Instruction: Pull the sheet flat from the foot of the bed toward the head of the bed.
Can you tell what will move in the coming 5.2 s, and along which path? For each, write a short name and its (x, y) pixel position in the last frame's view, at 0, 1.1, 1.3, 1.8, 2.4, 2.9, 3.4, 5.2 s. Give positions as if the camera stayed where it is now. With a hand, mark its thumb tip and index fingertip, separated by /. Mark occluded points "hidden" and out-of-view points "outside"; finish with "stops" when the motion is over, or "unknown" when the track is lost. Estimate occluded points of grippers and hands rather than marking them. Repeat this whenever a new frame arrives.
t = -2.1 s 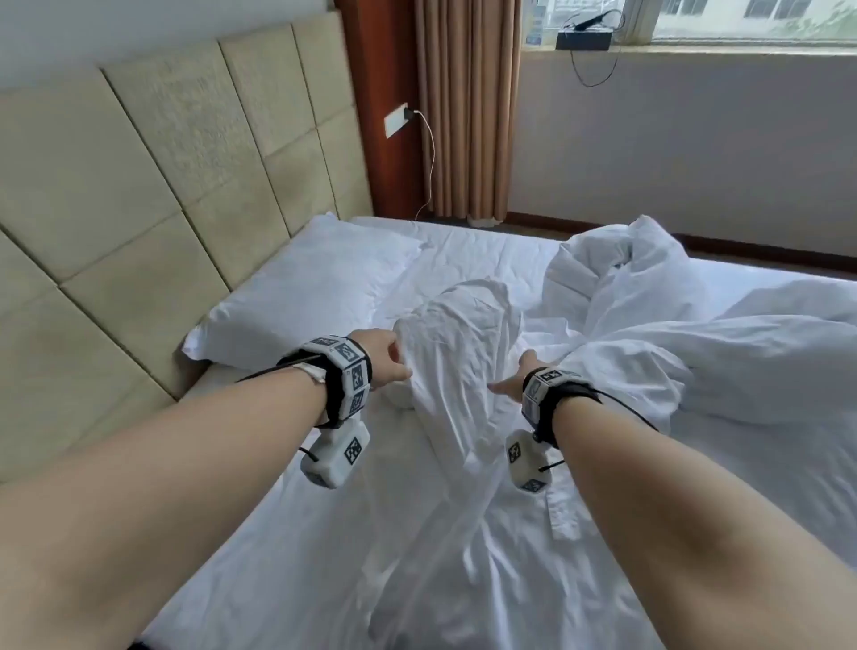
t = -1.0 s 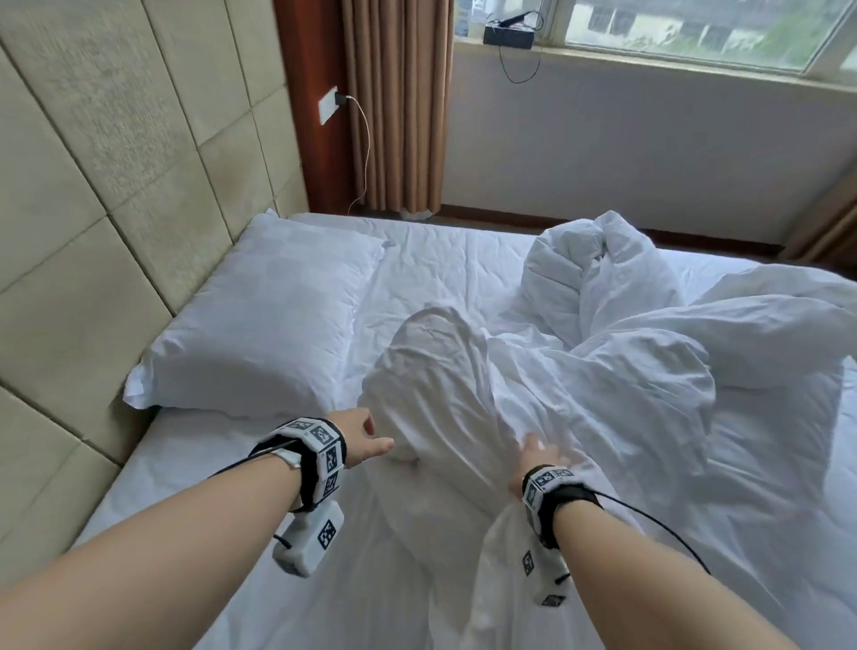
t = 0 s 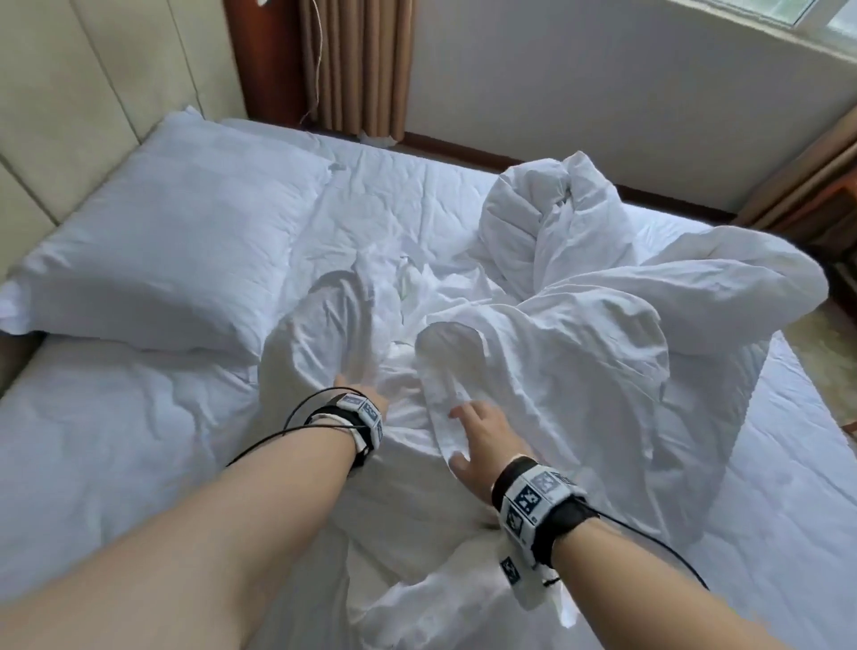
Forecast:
white duvet in its cover sheet: (516, 362) (517, 392) (527, 393) (537, 386) (498, 374) (475, 357) (465, 378) (631, 412)
left hand: (371, 415)/(372, 414) (365, 460)/(361, 384) (385, 473)/(374, 431) (412, 449)/(391, 419) (306, 493)/(307, 483) (236, 444)/(203, 360) (341, 417)/(333, 378) (633, 360)/(581, 369)
right hand: (455, 450)/(448, 409) (555, 474)/(552, 441) (577, 485)/(558, 423) (589, 436)/(583, 429) (406, 510)/(400, 420) (360, 376)/(360, 364) (532, 432)/(570, 389) outside

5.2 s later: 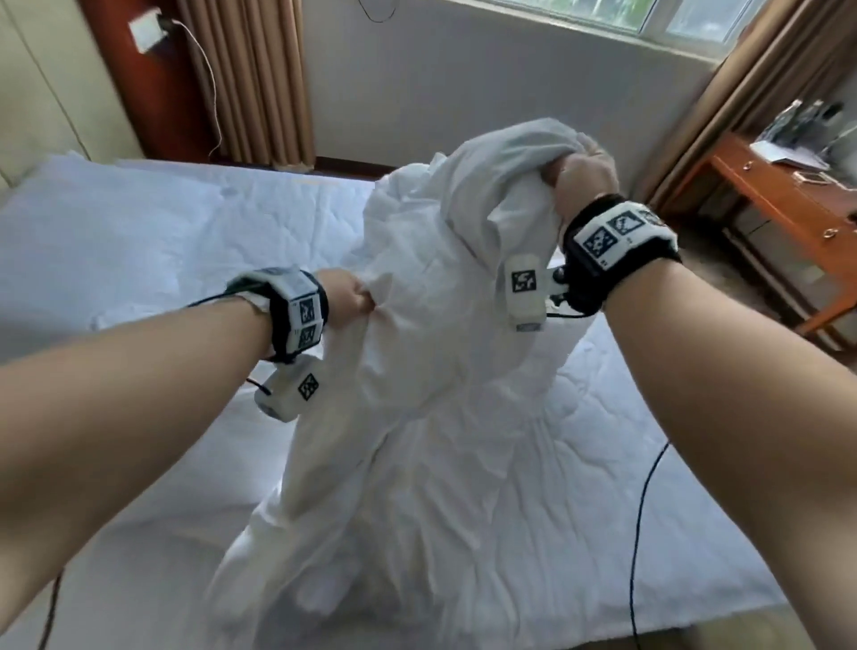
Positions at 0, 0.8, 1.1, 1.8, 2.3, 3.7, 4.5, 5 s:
white duvet in its cover sheet: (428, 348) (627, 384) (693, 395) (600, 396) (525, 373) (467, 333) (449, 355) (343, 363)

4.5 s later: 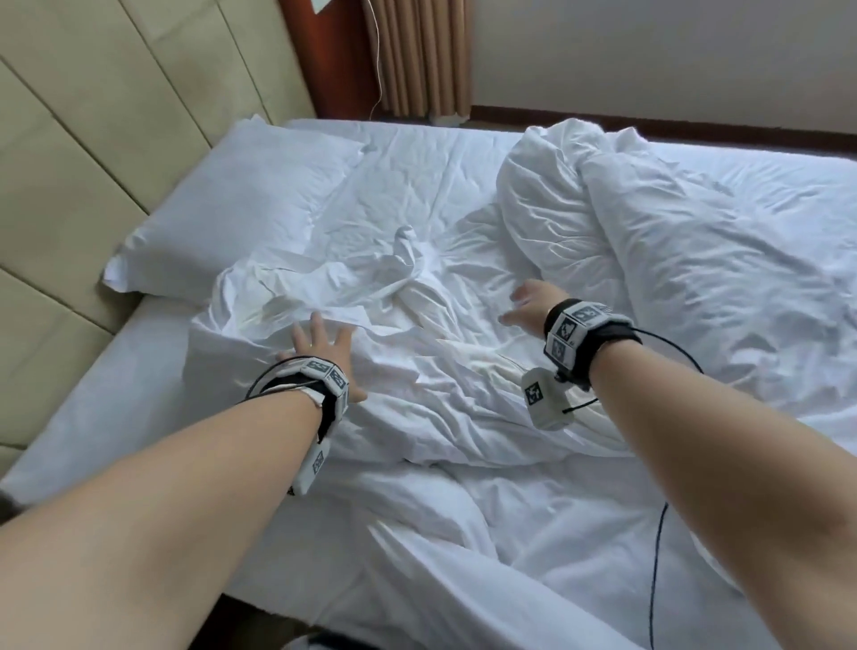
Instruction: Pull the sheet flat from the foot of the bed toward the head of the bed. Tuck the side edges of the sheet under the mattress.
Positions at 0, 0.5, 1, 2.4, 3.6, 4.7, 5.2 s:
white duvet in its cover sheet: (522, 362) (406, 346) (420, 324) (437, 312) (415, 356) (401, 343) (415, 340)
left hand: (362, 395)/(344, 327) (278, 357)/(290, 352) (265, 338)/(242, 309) (312, 423)/(301, 431) (224, 372)/(208, 366) (165, 400)/(153, 353) (240, 393)/(231, 364)
right hand: (497, 321)/(509, 302) (324, 403)/(344, 375) (449, 172)/(484, 173) (377, 308)/(405, 290) (428, 504)/(440, 508) (349, 426)/(339, 419) (474, 377)/(479, 390)

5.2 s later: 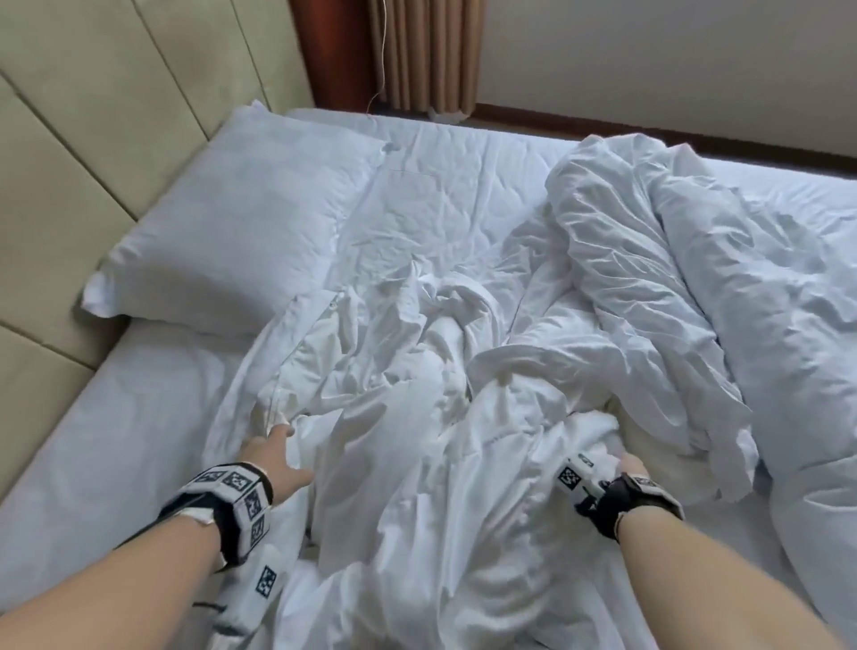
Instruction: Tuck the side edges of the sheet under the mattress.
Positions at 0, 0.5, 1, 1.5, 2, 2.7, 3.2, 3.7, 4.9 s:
white duvet in its cover sheet: (522, 395) (407, 348) (469, 297) (464, 305) (393, 304) (252, 311) (363, 291) (350, 322) (188, 405)
left hand: (312, 472)/(288, 429) (291, 440)/(257, 436) (327, 486)/(281, 466) (296, 317)/(287, 318) (191, 313)/(207, 376) (161, 361)/(151, 350) (314, 349)/(319, 348) (224, 338)/(228, 349) outside
right hand: (590, 437)/(588, 450) (352, 39)/(352, 57) (447, 434)/(473, 459) (326, 292)/(339, 293) (324, 473)/(364, 418) (235, 253)/(243, 254) unknown

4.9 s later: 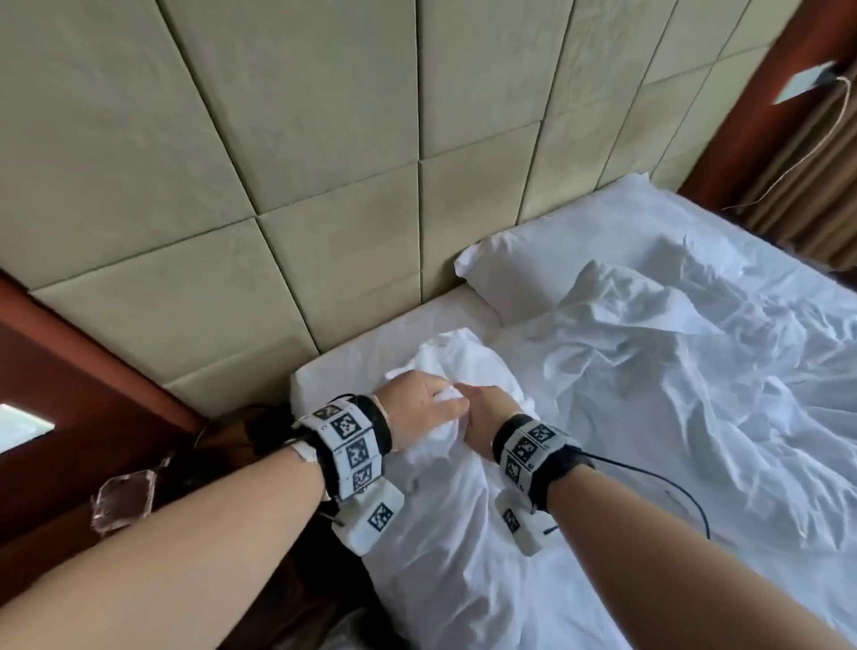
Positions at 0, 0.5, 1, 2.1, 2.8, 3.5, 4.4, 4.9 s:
white duvet in its cover sheet: (629, 429) (560, 336) (482, 304) (621, 377) (591, 425) (576, 530) (575, 597) (552, 607)
left hand: (465, 400)/(429, 411) (445, 365)/(445, 365) (290, 290)/(278, 296) (466, 327)/(462, 330) (479, 497)/(481, 487) outside/(456, 589) outside outside
right hand: (458, 414)/(446, 392) (498, 345)/(491, 331) (315, 295)/(328, 277) (554, 389)/(549, 369) (540, 522)/(546, 522) outside outside outside

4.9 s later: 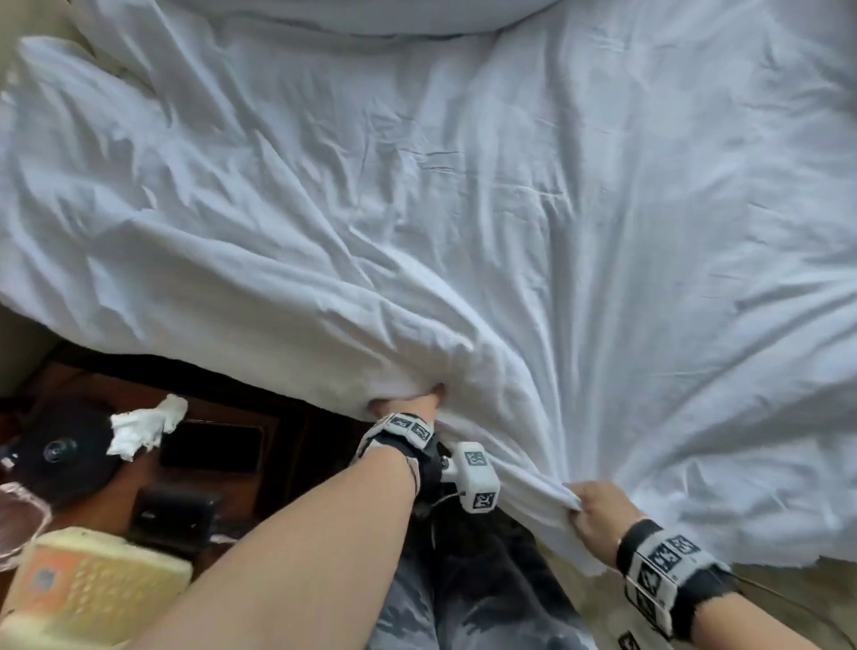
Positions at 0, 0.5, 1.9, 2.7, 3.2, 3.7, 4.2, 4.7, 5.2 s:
white duvet in its cover sheet: (482, 228) (526, 196) outside outside outside outside outside outside outside
left hand: (457, 407)/(421, 416) (401, 328)/(388, 324) outside outside outside outside outside outside outside
right hand: (575, 512)/(560, 527) (518, 408)/(515, 396) outside outside outside outside outside outside outside

